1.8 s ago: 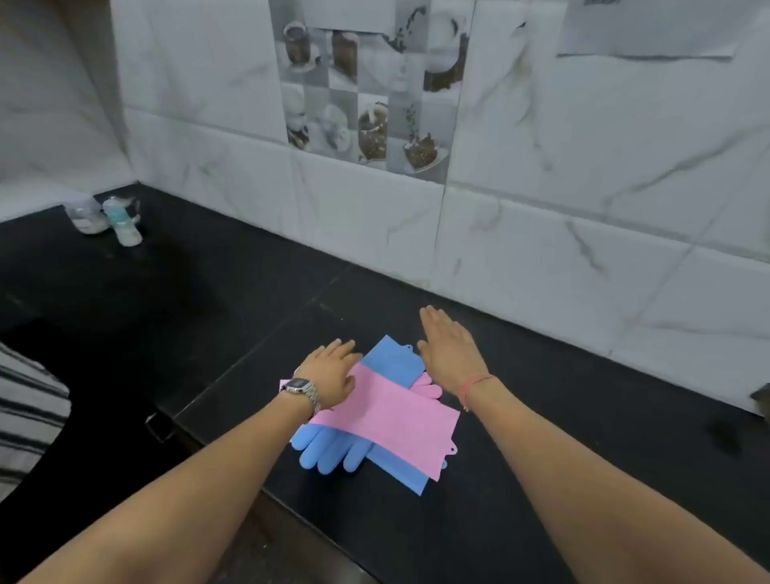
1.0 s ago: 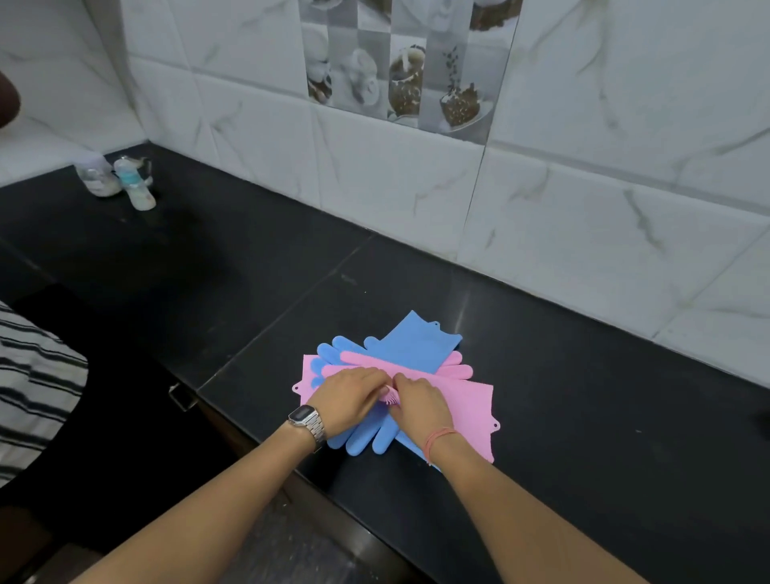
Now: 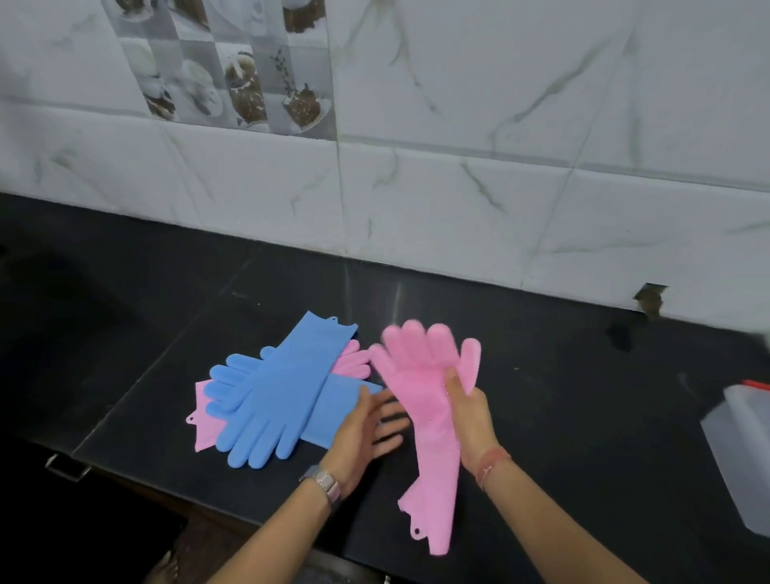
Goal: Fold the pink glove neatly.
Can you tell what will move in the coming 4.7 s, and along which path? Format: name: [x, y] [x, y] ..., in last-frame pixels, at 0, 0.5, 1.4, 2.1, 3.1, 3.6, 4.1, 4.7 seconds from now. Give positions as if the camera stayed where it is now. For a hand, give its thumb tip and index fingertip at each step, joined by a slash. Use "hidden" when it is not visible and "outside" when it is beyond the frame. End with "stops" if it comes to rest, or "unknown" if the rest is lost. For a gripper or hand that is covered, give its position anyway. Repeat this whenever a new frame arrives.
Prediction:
pink silicone glove: [432, 415] [481, 464] [494, 431] [490, 421] [498, 404] stops
pink silicone glove: [207, 415] [207, 415] [207, 415] [207, 415] [205, 400] [214, 369] [286, 359] [372, 348]
blue silicone glove: [286, 385] [286, 385] [286, 385] [286, 385] [286, 385] [273, 353] [301, 388] [301, 388]
blue silicone glove: [331, 407] [331, 407] [331, 407] [331, 407] [331, 407] [332, 388] [231, 413] [231, 413]
left hand: [369, 385]/[398, 392] [455, 469]/[452, 469] [482, 440]/[478, 404] [449, 418]/[450, 399] [203, 414]/[206, 429] [178, 354]/[188, 366] unknown
right hand: [444, 371]/[428, 375] [516, 454]/[511, 426] [499, 428]/[507, 395] [488, 423]/[501, 389] [264, 441]/[254, 396] [296, 405]/[280, 365] [314, 416]/[292, 377] [398, 380]/[367, 375]

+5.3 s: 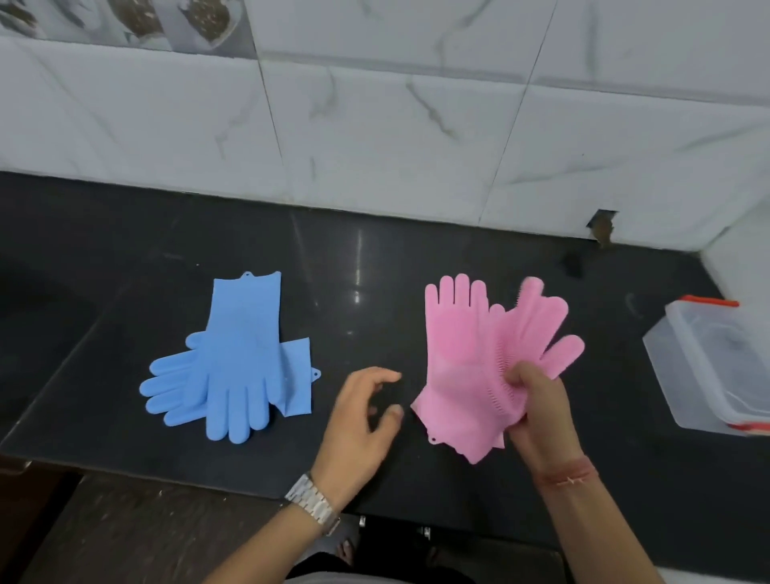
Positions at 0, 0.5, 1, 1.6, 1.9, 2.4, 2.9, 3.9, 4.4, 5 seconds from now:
pink silicone glove: [455, 337] [455, 337] [455, 337] [455, 337] [455, 337] hidden hidden hidden hidden [486, 352]
pink silicone glove: [493, 379] [498, 376] [503, 426] [471, 359] [471, 357] [466, 362] [470, 365] [492, 382] [492, 371] [488, 351]
left hand: [397, 406]/[403, 378] [499, 371]/[497, 352] [477, 392]/[475, 377] [443, 352]/[431, 330] [433, 351]/[432, 326] [429, 351]/[435, 327] [440, 374]/[427, 369] [454, 407]/[467, 392] [439, 373]/[447, 382] [449, 341]/[438, 358]
right hand: [504, 372]/[495, 342] [525, 367]/[508, 353] [522, 394]/[507, 378] [489, 351]/[492, 335] [486, 363]/[492, 334] [491, 381]/[501, 356] [496, 411]/[507, 401] [536, 426]/[520, 395] [523, 392]/[519, 374] [516, 349]/[524, 376]

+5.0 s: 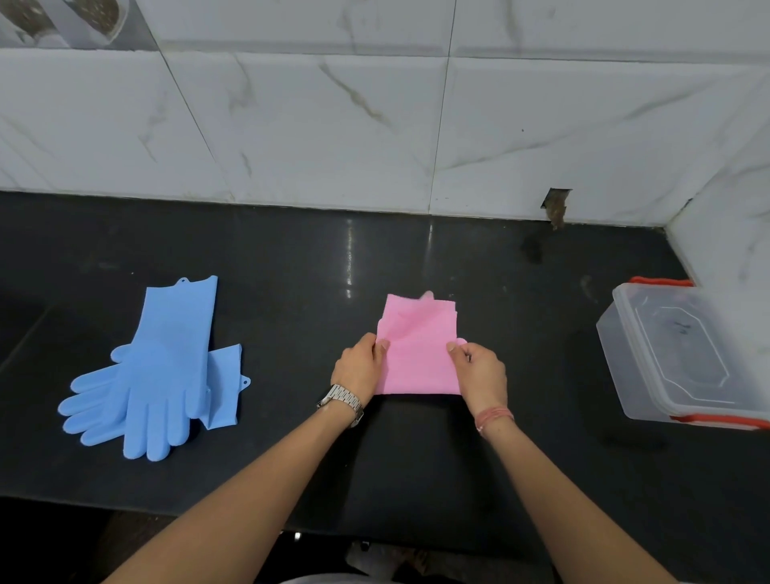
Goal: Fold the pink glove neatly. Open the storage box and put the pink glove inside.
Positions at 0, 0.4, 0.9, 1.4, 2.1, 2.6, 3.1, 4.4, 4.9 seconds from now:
pink silicone glove: [419, 349] [424, 347] [420, 357] [422, 352] [425, 351] [450, 359] [506, 377] stops
pink silicone glove: [419, 349] [424, 345] [422, 351] [425, 346] [427, 349] [452, 359] [506, 377] stops
clear plastic box with red latches: [668, 365] [668, 365] [668, 365] [668, 365] [668, 365] [668, 365] [668, 365] [595, 383] [606, 413]
clear plastic lid: [688, 348] [688, 348] [688, 348] [688, 348] [688, 348] [688, 348] [688, 348] [604, 368] [617, 403]
left hand: [383, 339]/[374, 358] [387, 345]/[389, 316] [413, 336]/[412, 304] [413, 336]/[411, 304] [413, 337]/[411, 305] [423, 339]/[427, 303] [544, 370]/[555, 338] [640, 442]/[652, 438] [565, 387]/[588, 353]
right hand: [454, 344]/[461, 373] [460, 349]/[455, 327] [424, 337]/[427, 304] [423, 336]/[428, 304] [424, 337]/[427, 305] [486, 334]/[509, 297] [750, 424]/outside [707, 440]/[715, 420] [682, 493]/[683, 477]

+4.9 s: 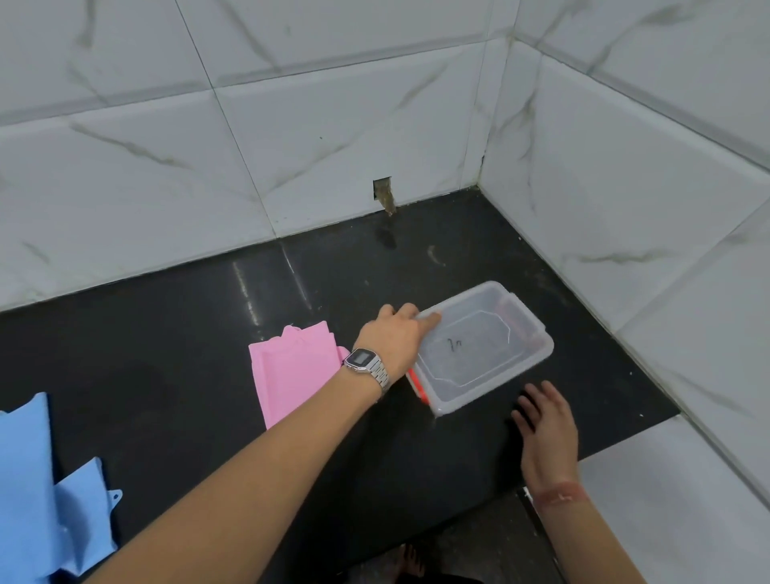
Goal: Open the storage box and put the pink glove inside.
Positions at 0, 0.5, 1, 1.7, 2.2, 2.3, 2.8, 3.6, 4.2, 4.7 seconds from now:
pink silicone glove: [295, 371] [295, 371] [295, 371] [295, 371] [295, 371] [295, 371] [295, 371] [278, 398] [386, 364] [518, 297]
pink silicone glove: [295, 371] [295, 371] [295, 371] [295, 371] [295, 371] [295, 371] [295, 371] [278, 398] [386, 364] [518, 297]
clear plastic box with red latches: [475, 356] [482, 330] [488, 326] [498, 334] [486, 328] stops
clear plastic lid: [479, 344] [483, 316] [490, 314] [483, 276] [345, 269] [326, 278] [267, 291] [276, 301] stops
left hand: [429, 351]/[438, 314] [467, 350]/[450, 320] [486, 372]/[477, 346] [481, 314]/[458, 312] [301, 269]/[313, 274] [277, 282]/[293, 284] [209, 314]/[231, 316] [286, 391]/[269, 412] [364, 362]/[368, 349] [480, 326]/[459, 293]
right hand: [541, 396]/[541, 382] [514, 361]/[493, 363] [503, 377]/[489, 365] [502, 377]/[492, 372] [508, 382]/[495, 374] [508, 383]/[495, 375] [486, 389]/[471, 390] [328, 385]/[357, 360] [409, 350]/[410, 339] [504, 287]/[507, 278]

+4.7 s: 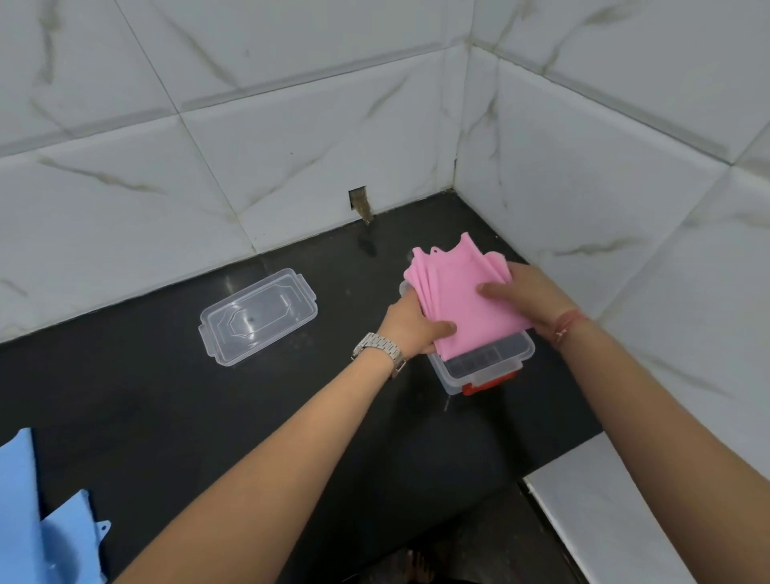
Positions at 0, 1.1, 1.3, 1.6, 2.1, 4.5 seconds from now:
pink silicone glove: [464, 299] [458, 311] [459, 311] [461, 315] [470, 329] [437, 328]
pink silicone glove: [464, 299] [458, 311] [459, 311] [461, 315] [470, 329] [437, 328]
left hand: [455, 327]/[434, 296] [460, 319]/[434, 267] [471, 317]/[437, 268] [468, 355]/[446, 280] [457, 325]/[441, 268] [431, 356]/[427, 321]
right hand: [477, 287]/[479, 278] [480, 305]/[478, 281] [485, 299]/[480, 272] [474, 297]/[477, 283] [478, 295]/[479, 283] [446, 334]/[442, 303]

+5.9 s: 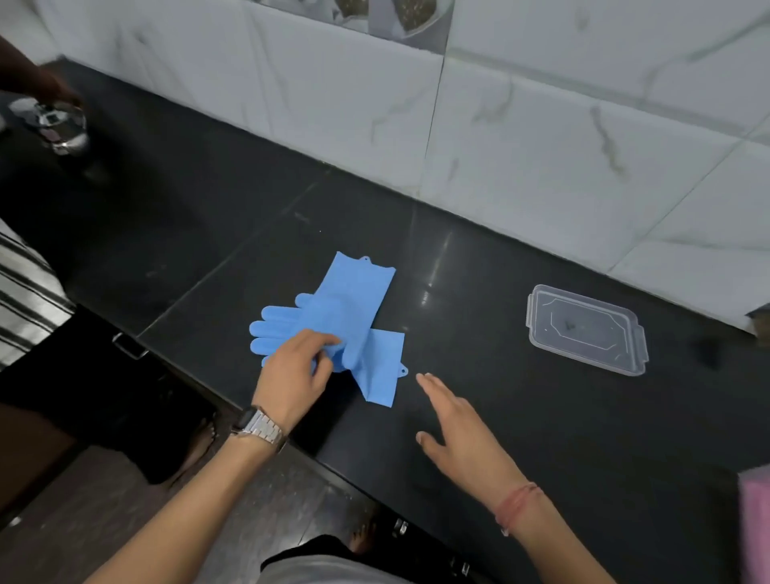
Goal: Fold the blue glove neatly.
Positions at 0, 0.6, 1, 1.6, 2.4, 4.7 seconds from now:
blue silicone glove: [343, 313] [393, 363] [512, 437] [549, 448] [557, 428] [575, 350]
blue silicone glove: [367, 359] [367, 359] [367, 359] [367, 359] [367, 359] [517, 436]
left hand: [321, 354]/[336, 343] [383, 289]/[401, 294] [431, 355]/[442, 360] [494, 431]/[503, 392] [509, 387]/[522, 361] [517, 434]/[521, 427]
right hand: [419, 430]/[419, 367] [386, 385]/[387, 361] [514, 439]/[502, 416] [558, 452]/[558, 439] [572, 439]/[595, 401] [560, 409]/[564, 380]

